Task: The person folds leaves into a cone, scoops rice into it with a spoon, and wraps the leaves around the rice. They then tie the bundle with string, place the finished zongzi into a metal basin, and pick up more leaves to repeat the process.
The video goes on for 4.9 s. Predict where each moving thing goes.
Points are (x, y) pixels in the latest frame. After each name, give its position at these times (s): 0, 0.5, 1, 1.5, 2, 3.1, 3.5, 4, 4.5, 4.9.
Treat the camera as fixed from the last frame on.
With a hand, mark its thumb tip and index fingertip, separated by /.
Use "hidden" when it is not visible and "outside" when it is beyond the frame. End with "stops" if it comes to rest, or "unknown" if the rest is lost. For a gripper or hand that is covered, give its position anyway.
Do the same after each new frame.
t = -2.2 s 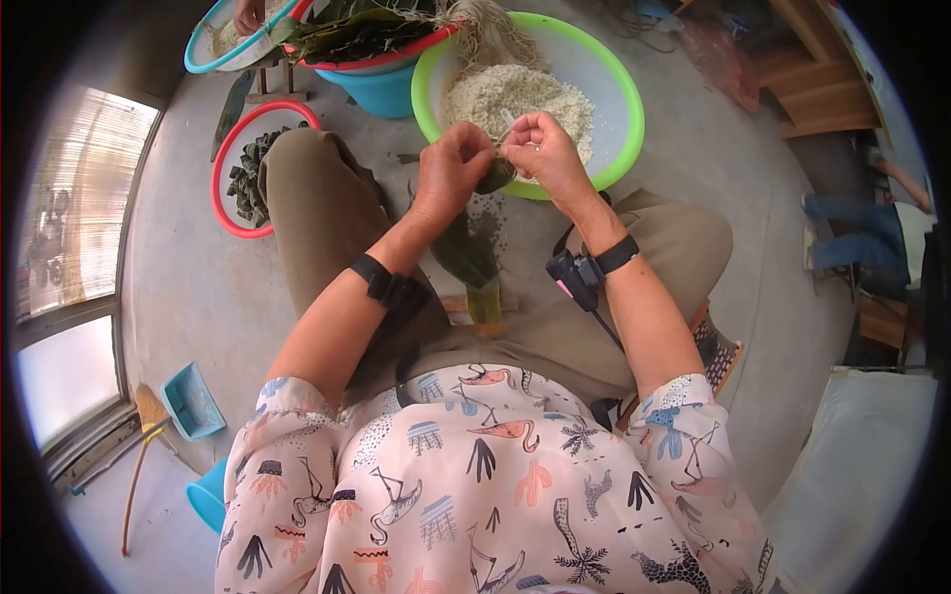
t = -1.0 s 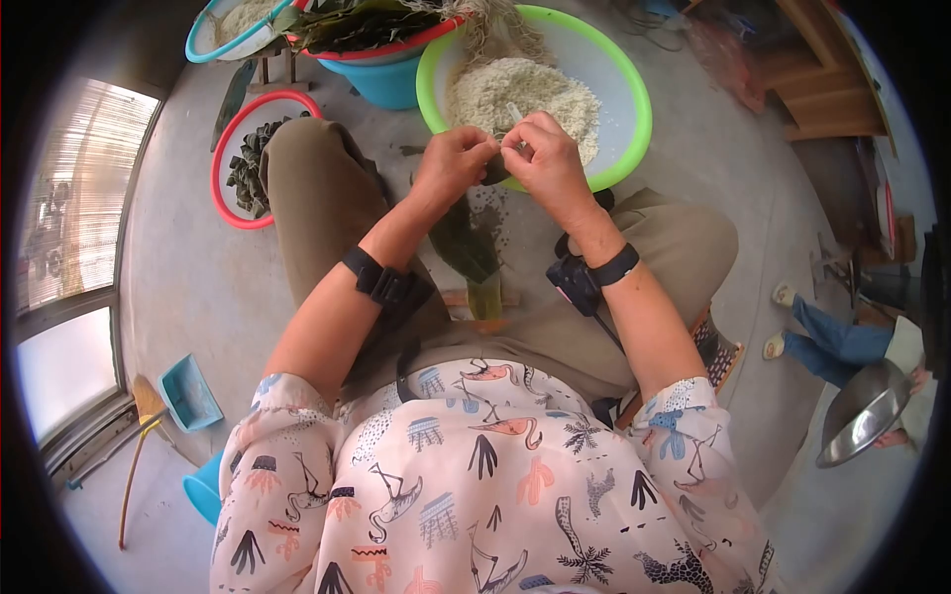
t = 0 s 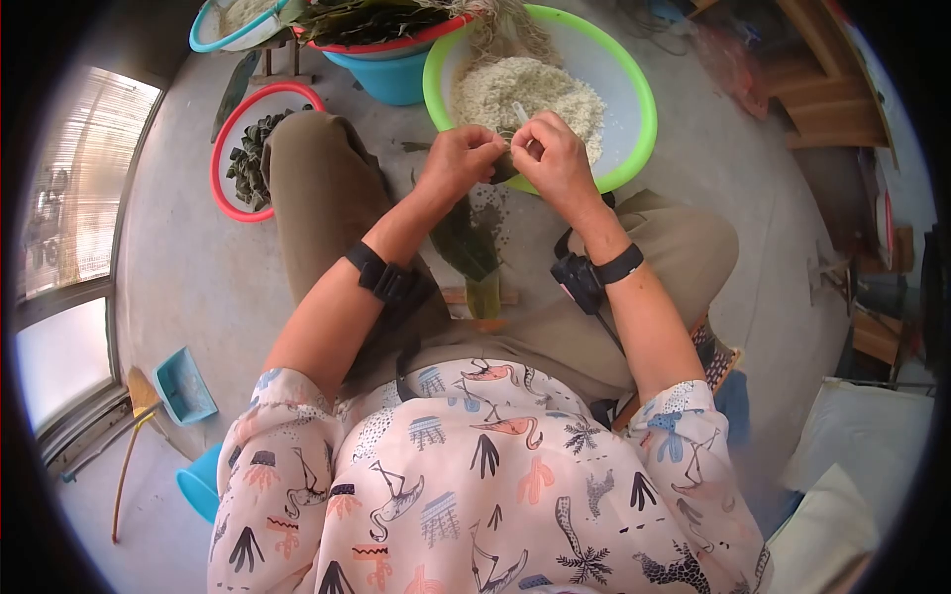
string-tied zongzi: (502, 165) (502, 167) (504, 158) (515, 133) (513, 140) (541, 98) (451, 31) (265, 153) (260, 142) (260, 142)
metal basin: (158, 199) (158, 199) (158, 199) (158, 199) (158, 199) (158, 199) (158, 199) (158, 199) (201, 183) (214, 179)
left hand: (505, 142)/(500, 151) (504, 145)/(501, 149) (492, 147)/(483, 144) (523, 156)/(520, 113) (516, 140)/(517, 114) (510, 98)/(515, 78) (387, 32)/(399, 17) (242, 166)/(254, 168) (308, 200)/(287, 195) (316, 213)/(296, 197)
right hand: (520, 148)/(526, 144) (519, 147)/(525, 141) (526, 150)/(532, 148) (553, 122)/(544, 119) (534, 126)/(530, 116) (558, 112)/(563, 72) (576, 99)/(574, 83) (573, 118)/(566, 108) (544, 125)/(540, 118) (503, 120)/(498, 115)

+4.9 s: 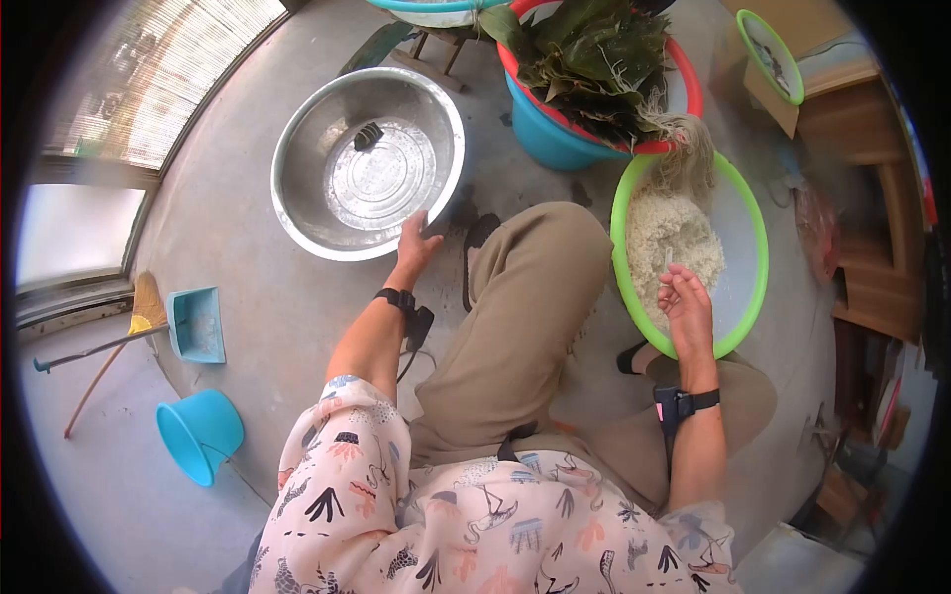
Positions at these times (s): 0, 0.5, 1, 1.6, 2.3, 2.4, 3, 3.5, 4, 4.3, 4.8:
metal basin: (367, 163) (395, 160) (393, 148) stops
green bamboo wrapping leaves: hidden hidden hidden hidden (621, 87) (616, 87) (627, 86) (731, 168) (727, 289) (718, 300) (703, 300)
left hand: (440, 240)/(423, 211) (458, 236)/(448, 206) (575, 125)/(572, 93) (680, 122)/(684, 100) (587, 86)/(583, 51) (586, 85)/(580, 53) (588, 57)/(580, 53) (744, 218)/(744, 221) (739, 345)/(734, 313) (723, 235)/(703, 237) (711, 236)/(705, 242)
right hand: (679, 277)/(673, 267) (707, 287)/(697, 276) (738, 300)/(729, 289) (730, 305)/(720, 293) (713, 276)/(699, 268) (711, 275)/(697, 267) (709, 283)/(695, 273) (738, 261)/(703, 253) (728, 274)/(718, 258) (746, 306)/(733, 290) (740, 308)/(723, 292)

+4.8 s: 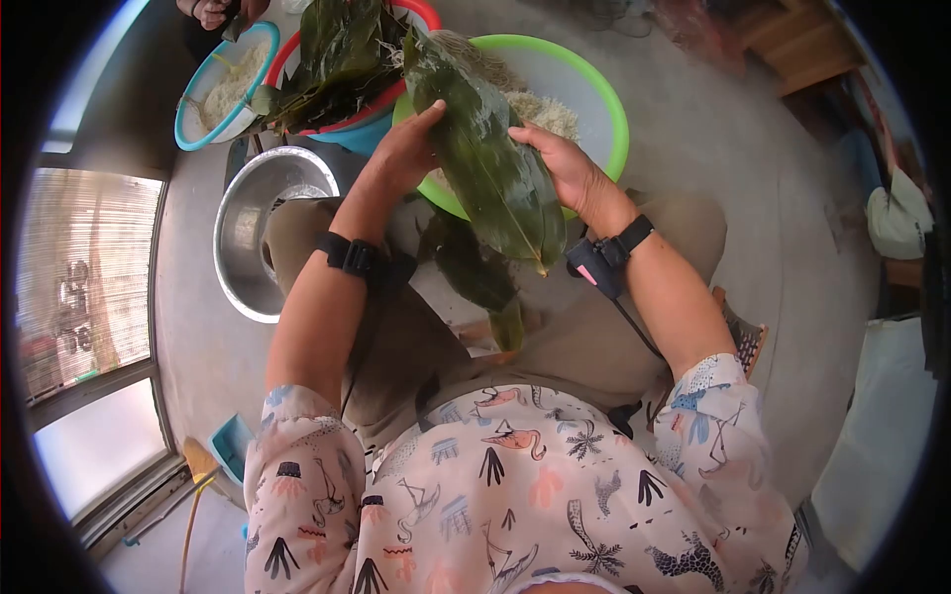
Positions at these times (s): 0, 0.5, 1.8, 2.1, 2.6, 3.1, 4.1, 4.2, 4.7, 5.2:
green bamboo wrapping leaves: (486, 153) (470, 148) (490, 176) (493, 184) (503, 184) (497, 184) (498, 188) stops
left hand: (441, 104)/(461, 110) (437, 103)/(449, 103) (473, 128)/(480, 116) (469, 128)/(478, 120) (470, 131)/(480, 106) (477, 124)/(479, 125) (480, 134)/(472, 135) (480, 135)/(472, 136) (483, 137)/(475, 133) (468, 131)/(455, 129)
right hand: (515, 129)/(491, 132) (495, 138)/(479, 138) (502, 119)/(492, 119) (516, 115)/(498, 117) (511, 120)/(506, 120) (505, 123)/(500, 122) (496, 123)/(500, 122) (496, 124)/(501, 123) (493, 131)/(505, 124) (483, 143)/(491, 125)

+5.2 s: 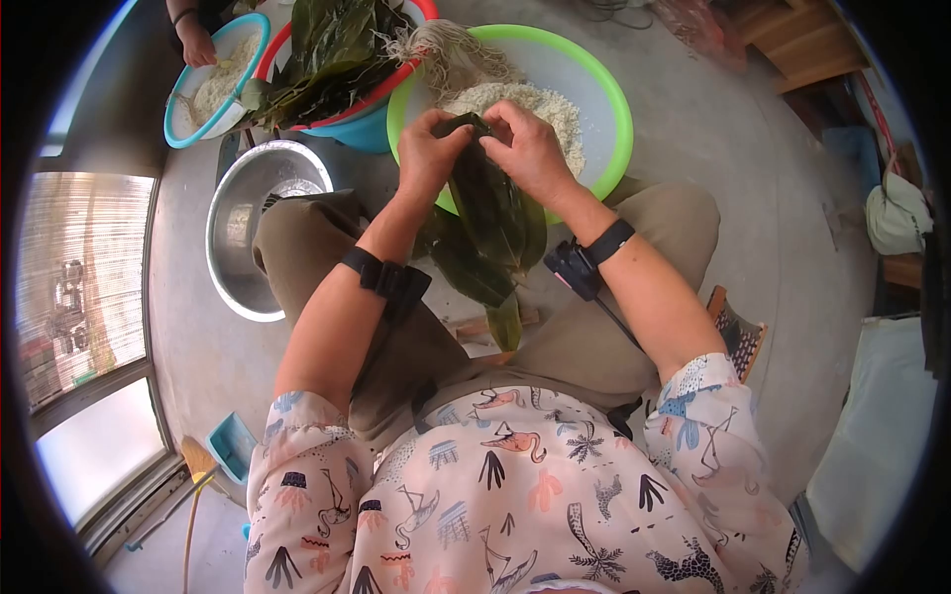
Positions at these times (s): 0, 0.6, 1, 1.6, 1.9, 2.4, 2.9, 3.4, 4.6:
green bamboo wrapping leaves: (498, 193) (505, 181) (494, 185) (494, 188) (501, 186) (503, 190) (497, 176) (489, 181) (417, 202)
left hand: (469, 128)/(455, 125) (484, 141)/(497, 114) (472, 133)/(485, 113) (467, 138)/(475, 107) (459, 114)/(468, 99) (460, 111)/(472, 108) (439, 107)/(454, 109) (440, 126)/(482, 117) (373, 143)/(395, 143)
right hand: (485, 141)/(493, 122) (500, 122)/(501, 112) (497, 127)/(500, 116) (504, 133)/(498, 118) (509, 128)/(501, 114) (501, 131)/(484, 125) (486, 146)/(481, 147) (480, 155)/(484, 125) (494, 145)/(499, 139)

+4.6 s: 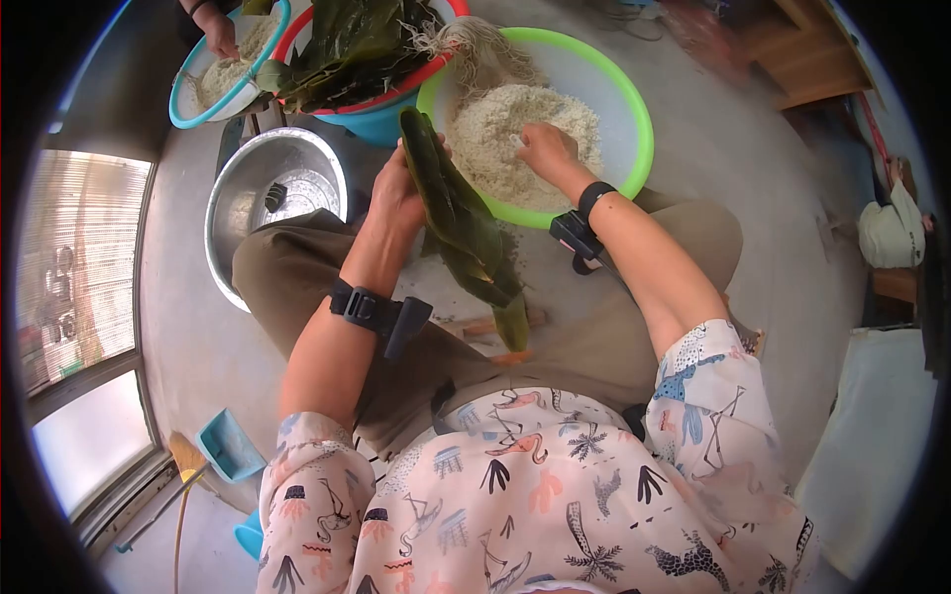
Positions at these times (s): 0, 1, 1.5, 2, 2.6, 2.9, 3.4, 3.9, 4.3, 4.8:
white spoon: hidden (520, 151) (496, 115) (529, 135) (500, 149) (489, 127) (542, 89) (531, 166) (549, 85) (574, 126)
right hand: (524, 147)/(528, 140) (540, 135)/(536, 136) (518, 107)/(508, 107) (547, 126)/(542, 125) (506, 137)/(502, 145) (520, 113)/(513, 120) (556, 76)/(554, 72) (553, 148)/(548, 155) (584, 88)/(578, 91) (600, 117)/(591, 117)

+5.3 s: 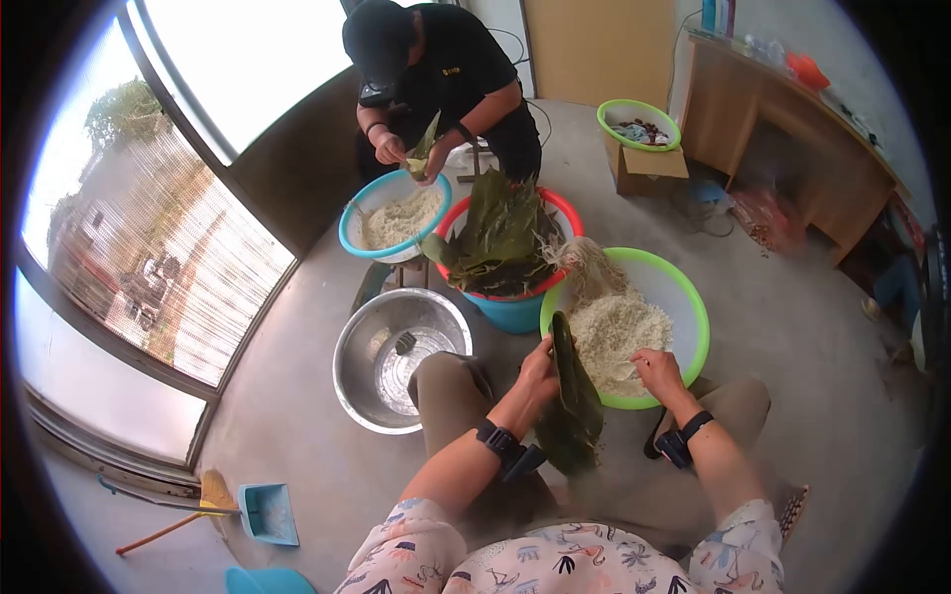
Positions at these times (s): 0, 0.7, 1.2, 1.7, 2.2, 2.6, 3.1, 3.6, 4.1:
white spoon: (629, 370) (622, 369) (621, 369) (616, 367) (619, 370) (606, 368) (614, 352) (600, 331) (594, 333)
right hand: (639, 360)/(634, 360) (632, 359)/(628, 356) (627, 357)/(633, 367) (624, 356)/(632, 367) (620, 358)/(621, 365) (613, 357)/(607, 360) (631, 345)/(623, 348) (629, 327)/(619, 327) (606, 328)/(602, 329)

